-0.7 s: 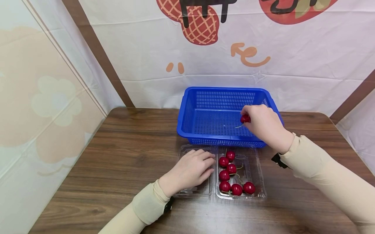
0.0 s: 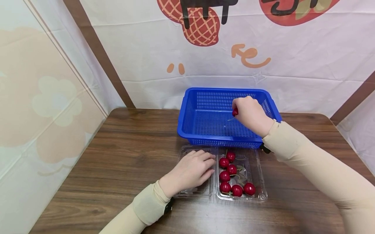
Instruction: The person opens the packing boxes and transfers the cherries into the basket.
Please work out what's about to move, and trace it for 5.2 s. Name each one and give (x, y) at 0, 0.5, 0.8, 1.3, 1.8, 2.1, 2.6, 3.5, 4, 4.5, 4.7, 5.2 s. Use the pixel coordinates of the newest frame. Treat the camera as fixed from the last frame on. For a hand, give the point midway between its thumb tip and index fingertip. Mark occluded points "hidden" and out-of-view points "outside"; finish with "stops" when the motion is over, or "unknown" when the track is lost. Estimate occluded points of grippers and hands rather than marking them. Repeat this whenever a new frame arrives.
red cherry with stem: (236, 112) (229, 109) (224, 107) (220, 106) (215, 106) (212, 108) (207, 112) (199, 118) (198, 120) (198, 122) stops
right hand: (226, 112) (222, 107) (217, 105) (213, 104) (208, 106) (205, 110) (200, 114) (191, 120) (190, 122) stops

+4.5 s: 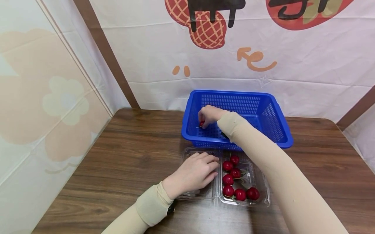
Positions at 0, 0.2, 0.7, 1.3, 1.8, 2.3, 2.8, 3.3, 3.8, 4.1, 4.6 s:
right hand: (194, 125) (194, 125) (194, 125) (196, 122) (203, 118) (211, 117) (216, 117) (224, 119) (229, 124) (231, 129) (234, 139)

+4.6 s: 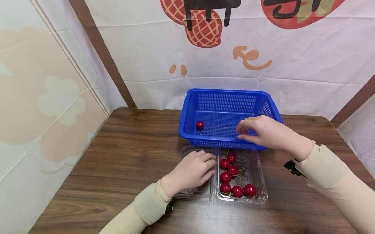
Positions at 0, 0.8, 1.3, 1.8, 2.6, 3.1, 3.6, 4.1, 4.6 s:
red cherry with stem: (250, 190) (250, 190) (250, 190) (250, 190) (248, 189) (247, 187) (245, 185) (243, 183) (243, 180)
right hand: (230, 137) (232, 160) (235, 174) (239, 183) (241, 188) (241, 187) (237, 189) (235, 187) (235, 184)

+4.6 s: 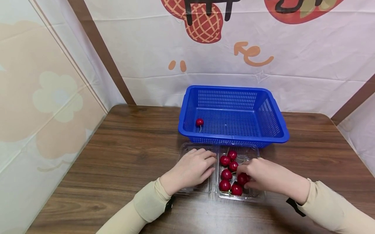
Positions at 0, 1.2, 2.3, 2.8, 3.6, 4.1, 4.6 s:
red cherry with stem: (243, 179) (250, 159) (245, 139) (240, 132) (236, 121) (232, 117) (228, 115)
right hand: (235, 182) (240, 163) (234, 143) (230, 135) (227, 125) (223, 121) (219, 118)

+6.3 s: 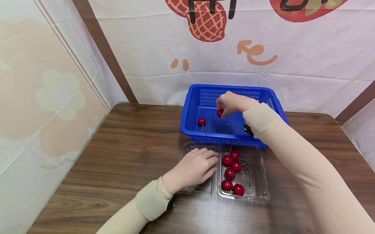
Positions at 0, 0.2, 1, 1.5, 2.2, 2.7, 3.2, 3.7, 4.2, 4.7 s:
red cherry with stem: (221, 113) (220, 113) (216, 115) (214, 117) (212, 120) (211, 120) stops
right hand: (212, 116) (212, 115) (208, 117) (206, 118) (205, 122) (204, 122) (203, 122) stops

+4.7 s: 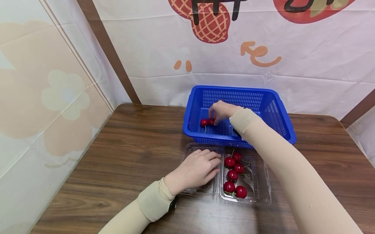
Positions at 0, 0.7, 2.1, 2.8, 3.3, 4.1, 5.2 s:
right hand: (204, 121) (206, 119) (220, 110) (228, 116) (234, 123) (241, 136) (241, 154)

